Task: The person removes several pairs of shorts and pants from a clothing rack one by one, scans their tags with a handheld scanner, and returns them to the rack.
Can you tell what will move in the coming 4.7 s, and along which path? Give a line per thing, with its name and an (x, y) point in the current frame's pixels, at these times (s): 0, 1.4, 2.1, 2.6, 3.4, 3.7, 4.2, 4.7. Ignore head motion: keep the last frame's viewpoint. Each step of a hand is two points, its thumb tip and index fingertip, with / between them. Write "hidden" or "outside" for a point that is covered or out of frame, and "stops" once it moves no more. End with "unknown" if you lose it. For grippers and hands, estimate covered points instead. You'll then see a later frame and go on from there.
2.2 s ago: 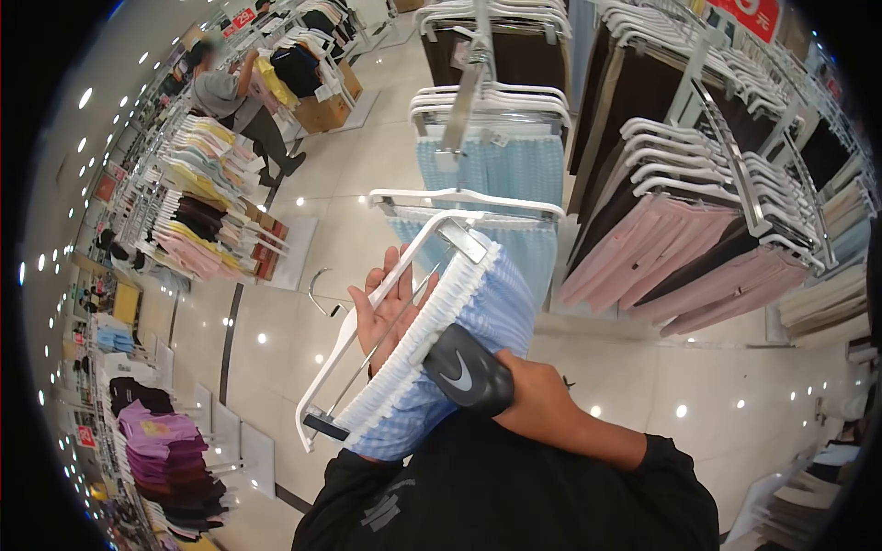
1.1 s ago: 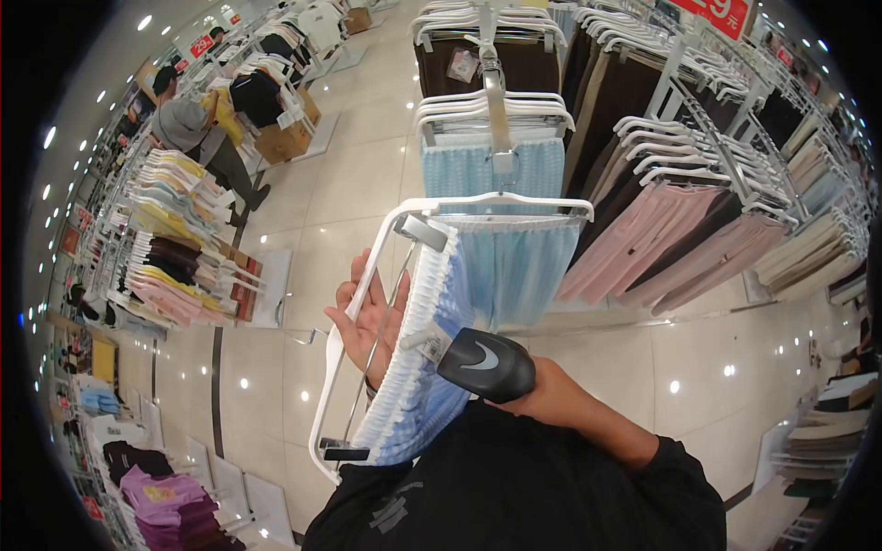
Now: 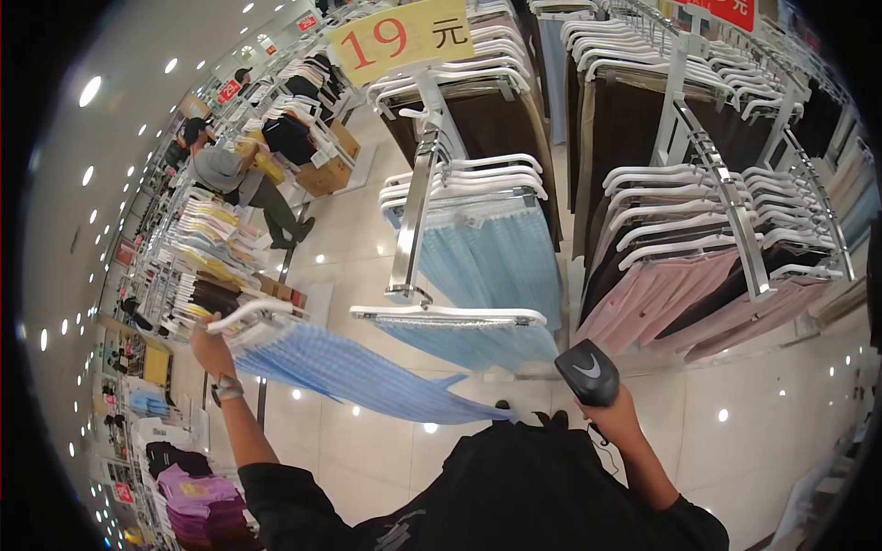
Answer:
black handheld barcode scanner: (588, 373) (599, 336) (596, 304) (572, 328) (542, 390) (546, 397) (593, 387) (527, 413)
periwinkle checked pants on white hanger: (345, 372) (471, 295) (476, 313) (456, 310) hidden hidden hidden hidden
light aqua checked pants on white hanger: (482, 255) (482, 255) (482, 255) (482, 255) (472, 251) (456, 263) (368, 312) (333, 389)
left hand: (216, 317)/(211, 319) (418, 277)/(435, 271) (406, 305)/(419, 292) (409, 217)/(412, 198) (442, 209)/(440, 208) (434, 240)/(433, 234) (328, 312)/(323, 311) (261, 418)/(258, 418)
right hand: (578, 407)/(586, 383) (572, 356)/(582, 353) (575, 330)/(585, 320) (545, 346)/(556, 343) (509, 399)/(522, 398) (513, 405)/(525, 405) (563, 408)/(575, 403) (521, 444)/(530, 414)

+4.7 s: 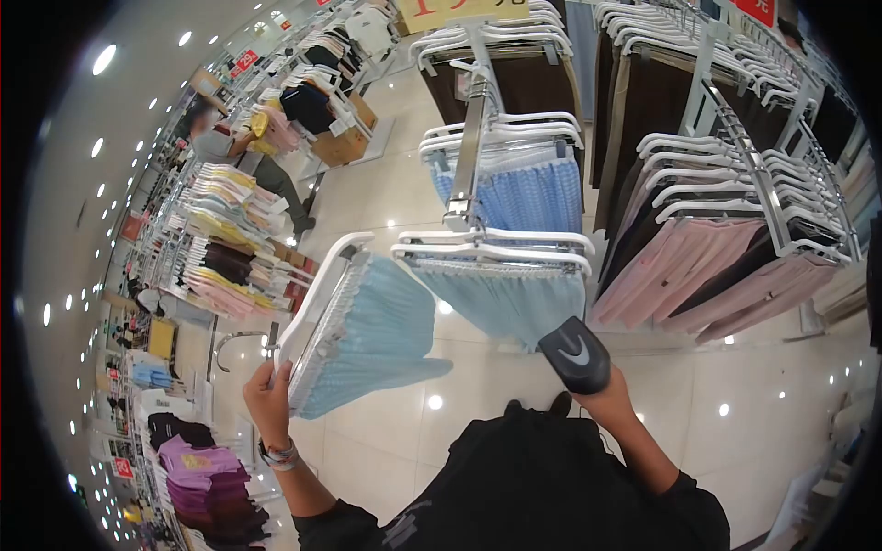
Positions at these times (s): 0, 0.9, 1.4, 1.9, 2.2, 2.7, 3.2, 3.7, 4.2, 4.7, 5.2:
black handheld barcode scanner: (575, 355) (434, 468) (446, 464) (510, 410) (547, 365) (570, 313) (574, 321) (578, 312) (618, 333) (658, 309) (659, 311)
light aqua checked pants on white hanger: (365, 335) (374, 458) (385, 448) (423, 385) (412, 346) (373, 280) (450, 235) (477, 229) (510, 220) (509, 240) (515, 236)
left hand: (286, 364)/(282, 365) (345, 429)/(344, 419) (367, 429)/(364, 417) (378, 379)/(375, 373) (330, 361)/(327, 359) (329, 234)/(321, 229) (446, 213)/(447, 209) (471, 204)/(470, 200) (464, 204)/(462, 203) (440, 236)/(435, 232) (439, 194)/(442, 178)
right hand: (568, 388)/(577, 357) (456, 488)/(455, 474) (460, 486)/(465, 473) (495, 438)/(521, 411) (534, 394)/(553, 365) (546, 335)/(570, 305) (540, 332)/(566, 316) (545, 318)/(574, 308) (587, 336)/(609, 329) (630, 325)/(650, 308) (632, 335)/(649, 313)

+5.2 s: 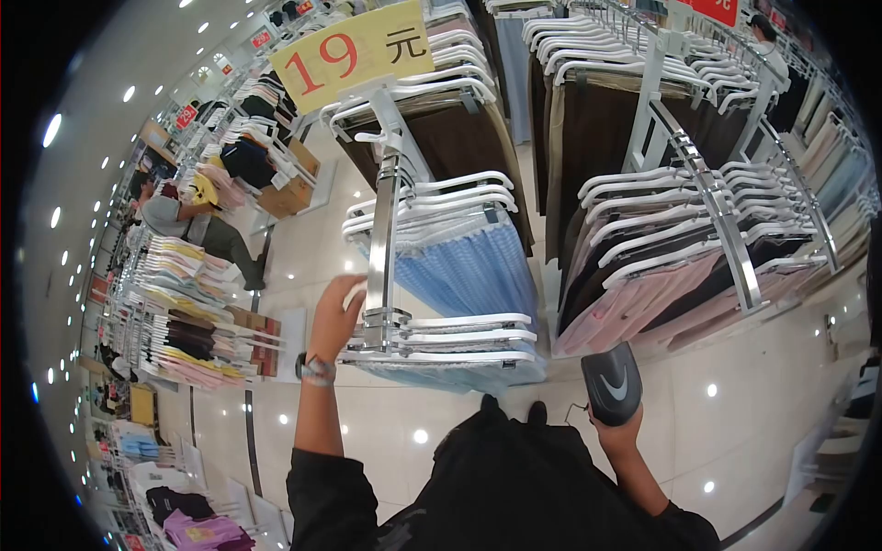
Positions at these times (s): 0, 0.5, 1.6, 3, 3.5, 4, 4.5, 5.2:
black handheld barcode scanner: (612, 382) (622, 392) (630, 395) (364, 499) (417, 505) (502, 511) (514, 503) (478, 469)
periwinkle checked pants on white hanger: (462, 273) (462, 273) (447, 294) (317, 419) (389, 444) (498, 454) (517, 461) (335, 438)
left hand: (361, 297)/(361, 278) (394, 238)/(380, 217) (388, 291)/(378, 281) (243, 455)/(249, 448) (277, 485)/(287, 477) (374, 513)/(384, 499) (386, 518)/(394, 502) (241, 425)/(236, 417)
right hand: (585, 410)/(601, 386) (590, 418)/(613, 393) (604, 413)/(623, 394) (367, 521)/(366, 489) (413, 534)/(421, 520) (494, 539)/(500, 529) (505, 534)/(509, 522) (464, 488)/(476, 453)

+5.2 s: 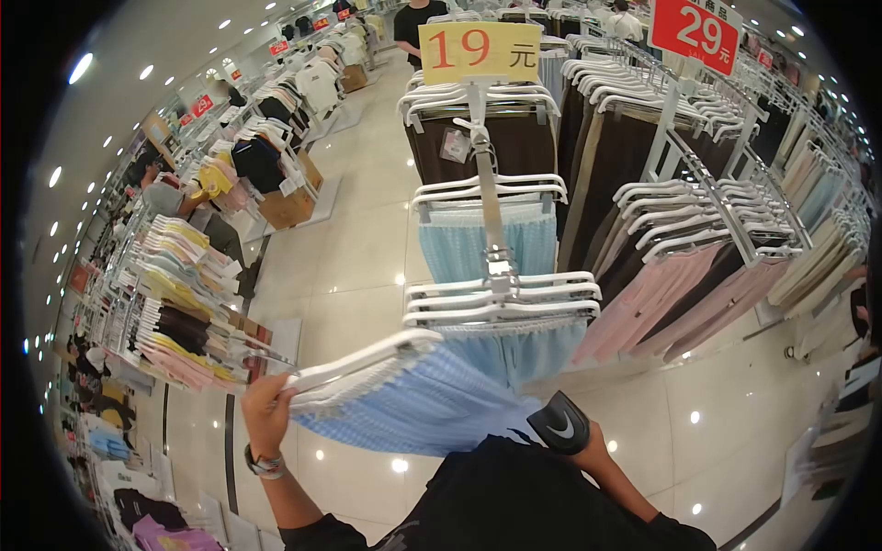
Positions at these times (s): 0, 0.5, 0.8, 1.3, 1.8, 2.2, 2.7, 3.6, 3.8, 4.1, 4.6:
black handheld barcode scanner: (560, 423) (557, 389) (599, 362) (628, 321) (632, 305) (626, 301) (638, 311) (626, 343) (622, 354) (603, 385) (559, 425)
periwinkle checked pants on white hanger: (413, 402) (361, 320) (398, 292) (514, 273) (525, 283) (530, 280) (530, 280) hidden hidden hidden hidden
light aqua checked pants on white hanger: (485, 241) (485, 241) (485, 241) (485, 241) (485, 241) (485, 241) (485, 241) (510, 228) (512, 242) (456, 256) (370, 320)
left hand: (293, 390)/(289, 379) (316, 275)/(316, 264) (414, 265)/(416, 258) (478, 254)/(478, 252) (468, 276)/(469, 270) (468, 255)/(469, 245) (461, 198)/(468, 186) (488, 197)/(477, 198) (501, 215)/(484, 213) (443, 237)/(433, 233) (341, 295)/(338, 288)
right hand: (547, 445)/(556, 408) (532, 410)/(550, 380) (577, 369)/(585, 359) (607, 337)/(612, 314) (616, 324)/(621, 299) (614, 321)/(618, 294) (621, 326)/(631, 311) (599, 361)/(614, 343) (593, 370)/(609, 353) (577, 392)/(589, 384) (533, 430)/(538, 432)

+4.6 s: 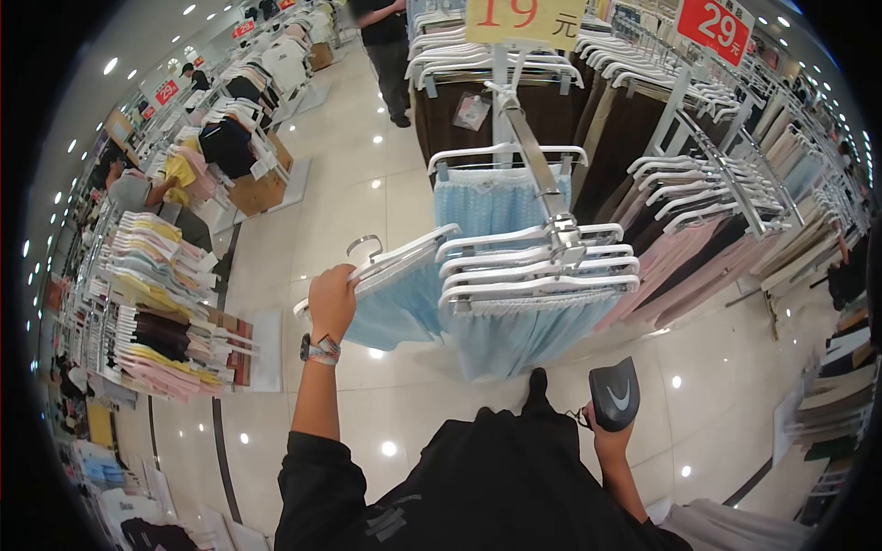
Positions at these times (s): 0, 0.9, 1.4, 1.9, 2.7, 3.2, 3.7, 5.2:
black handheld barcode scanner: (615, 394) (658, 434) (657, 471) (634, 493) (600, 478) (581, 420) (621, 366) (669, 262)
light aqua checked pants on white hanger: (393, 303) (446, 432) (541, 477) (541, 496) (518, 492) (432, 459) (368, 325) (561, 220)
left hand: (361, 278)/(356, 270) (361, 414)/(347, 393) (552, 463)/(534, 406) (585, 461)/(584, 419) (560, 437)/(563, 403) (357, 415)/(352, 376) (241, 271)/(224, 266) (521, 207)/(534, 195)
right hand: (590, 402)/(594, 403) (634, 446)/(638, 448) (649, 493)/(657, 468) (638, 513)/(640, 488) (609, 502)/(604, 471) (583, 452)/(583, 417) (601, 390)/(608, 384) (651, 275)/(653, 267)

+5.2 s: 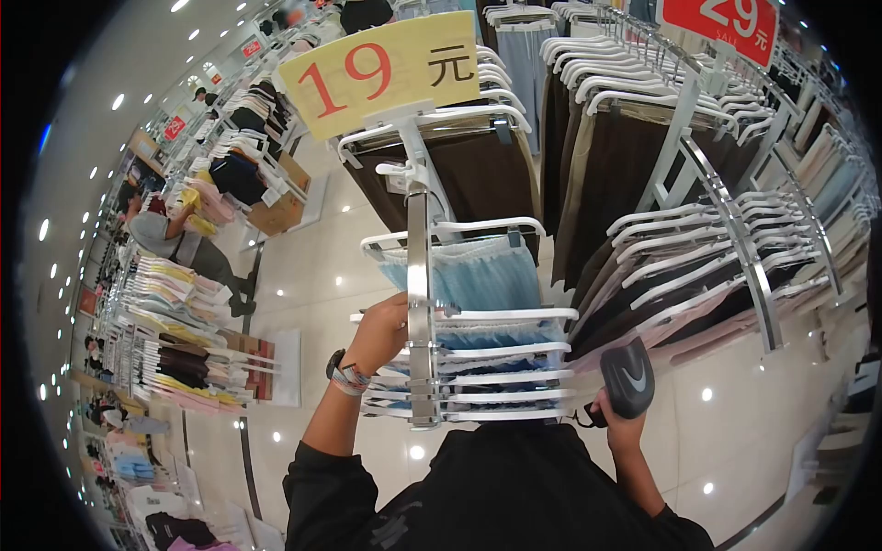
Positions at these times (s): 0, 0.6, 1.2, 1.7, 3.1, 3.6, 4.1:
black handheld barcode scanner: (628, 377) (612, 438) (616, 490) (659, 445) outside outside outside
light aqua checked pants on white hanger: (482, 331) (463, 338) hidden hidden hidden hidden hidden
light aqua checked pants on white hanger: (469, 275) (469, 275) (482, 265) (474, 294) (379, 532) outside outside
left hand: (422, 326)/(437, 312) (387, 267)/(388, 246) (422, 240)/(418, 238) (415, 280)/(409, 274) outside outside outside
right hand: (599, 394)/(606, 383) (577, 442)/(590, 430) (586, 488)/(593, 484) (629, 452)/(636, 446) outside outside outside

